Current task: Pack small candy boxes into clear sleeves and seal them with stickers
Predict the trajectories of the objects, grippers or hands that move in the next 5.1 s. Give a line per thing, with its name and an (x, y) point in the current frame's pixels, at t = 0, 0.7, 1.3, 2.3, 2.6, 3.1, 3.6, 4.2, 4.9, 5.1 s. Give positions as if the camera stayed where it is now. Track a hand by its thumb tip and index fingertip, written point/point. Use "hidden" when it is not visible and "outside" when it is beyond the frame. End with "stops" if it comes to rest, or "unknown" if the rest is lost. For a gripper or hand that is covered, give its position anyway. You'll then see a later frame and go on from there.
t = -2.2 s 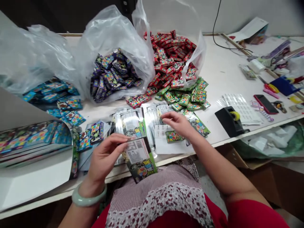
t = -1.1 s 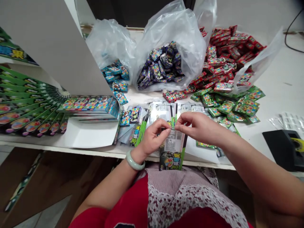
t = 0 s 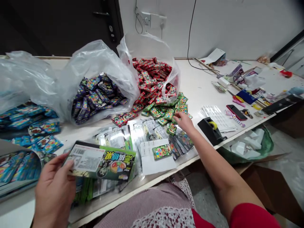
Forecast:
green and black printed sleeve: (100, 162) (102, 159) (100, 167) (110, 165) (113, 168) (96, 165) (89, 165) (95, 166) (104, 161) (105, 163)
green candy box: hidden (165, 116) (121, 153) (134, 154) (133, 157) hidden hidden hidden hidden hidden
red candy box: (128, 116) (128, 116) (128, 116) (128, 116) (128, 116) (128, 116) (122, 121) (141, 131) (136, 130) (129, 146)
left hand: (73, 157)/(69, 153) (85, 168)/(74, 162) (122, 153)/(121, 146) (107, 182)/(103, 152) (110, 188)/(107, 155) (99, 179)/(88, 154) (91, 180)/(76, 158) (97, 179)/(86, 157) (105, 176)/(94, 151) (104, 181)/(94, 153)
right hand: (173, 117)/(174, 115) (167, 115)/(168, 110) (124, 159)/(119, 135) (143, 159)/(129, 150) (139, 162)/(124, 150) (127, 127)/(125, 124) (121, 122)/(121, 123) (142, 129)/(138, 129) (136, 140)/(128, 124) (134, 152)/(116, 143)

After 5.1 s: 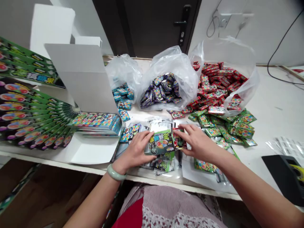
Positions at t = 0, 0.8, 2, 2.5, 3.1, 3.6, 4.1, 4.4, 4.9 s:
green and black printed sleeve: (158, 142) (143, 138) (152, 141) (161, 143) (149, 142) (131, 149) (132, 145) (149, 142) (158, 142)
purple candy box: hidden hidden (193, 133) (182, 138) hidden hidden hidden hidden hidden
blue candy box: (124, 115) (124, 115) (124, 115) (124, 115) (124, 115) (123, 117) (148, 112) (173, 122) (173, 134)
left hand: (154, 156)/(154, 131) (141, 151)/(137, 128) (152, 152)/(150, 131) (157, 156)/(157, 132) (149, 160)/(144, 133) (129, 169)/(128, 140) (133, 161)/(128, 136) (147, 155)/(141, 132) (156, 156)/(151, 133)
right hand: (184, 146)/(173, 132) (161, 104)/(160, 103) (191, 135)/(188, 123) (187, 147)/(177, 129) (164, 135)/(157, 127) (127, 123)/(119, 116) (150, 107)/(149, 104) (174, 118)/(175, 113) (172, 133)/(172, 129)

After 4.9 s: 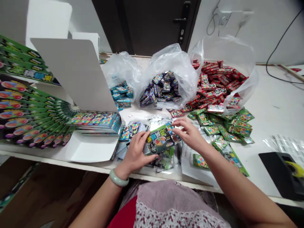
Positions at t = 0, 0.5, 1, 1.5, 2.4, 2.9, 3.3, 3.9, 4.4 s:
green and black printed sleeve: (159, 141) (156, 138) (162, 159) (164, 164) (157, 166) (155, 171) (159, 169) (165, 164) (164, 164)
blue candy box: (173, 132) (167, 128) hidden hidden hidden hidden hidden hidden hidden
left hand: (156, 154)/(152, 132) (158, 154)/(148, 132) (155, 149)/(150, 133) (158, 152)/(160, 140) (154, 147)/(153, 147) (150, 156)/(152, 156) (153, 154)/(154, 149) (157, 147)/(157, 146) (159, 147)/(159, 147)
right hand: (173, 131)/(172, 128) (171, 134)/(169, 126) (173, 145)/(174, 135) (177, 149)/(176, 148) (162, 148)/(166, 150) (167, 159)/(162, 157) (168, 155)/(164, 154) (199, 147)/(199, 147) (192, 144)/(194, 147)

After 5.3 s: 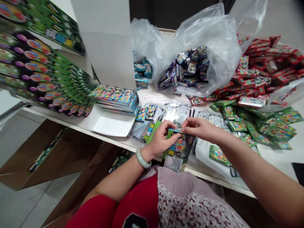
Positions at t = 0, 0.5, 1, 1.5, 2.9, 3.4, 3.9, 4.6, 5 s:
green and black printed sleeve: (178, 151) (115, 91) (111, 91) stops
green and black printed sleeve: (181, 118) (181, 118) (181, 118) (178, 123) (172, 119) (185, 117) (179, 135) (185, 161) (187, 158)
left hand: (180, 137)/(177, 130) (104, 103)/(102, 92) (140, 114)/(137, 98) (172, 122)/(172, 114) (171, 112)/(174, 110) (180, 124)/(179, 120) (174, 118)/(171, 109) (182, 133)/(182, 131) (186, 131)/(188, 130)
right hand: (181, 132)/(184, 131) (185, 123)/(182, 122) (180, 120)/(180, 110) (188, 109)/(190, 111) (204, 106)/(201, 96) (192, 120)/(191, 117) (185, 145)/(184, 142) (206, 141)/(203, 139) (204, 137)/(205, 137)

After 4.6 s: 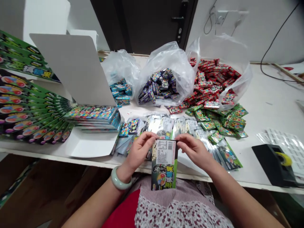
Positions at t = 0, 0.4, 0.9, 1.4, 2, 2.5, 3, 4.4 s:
green and black printed sleeve: (164, 165) (165, 160) (162, 163) (163, 164) (162, 162) (162, 162) (164, 160) (164, 158)
right hand: (177, 143)/(176, 142) (175, 140)/(175, 139) (168, 139)/(172, 142) (171, 139)/(173, 144) (173, 140)/(172, 144) (175, 145)/(172, 143) (172, 141)/(171, 140) (192, 137)/(194, 140)

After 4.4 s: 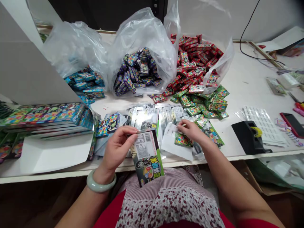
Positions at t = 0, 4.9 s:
green and black printed sleeve: (148, 158) (148, 130)
left hand: (136, 135)/(135, 135) (161, 159)/(162, 133)
right hand: (178, 126)/(180, 129) (159, 167)/(158, 136)

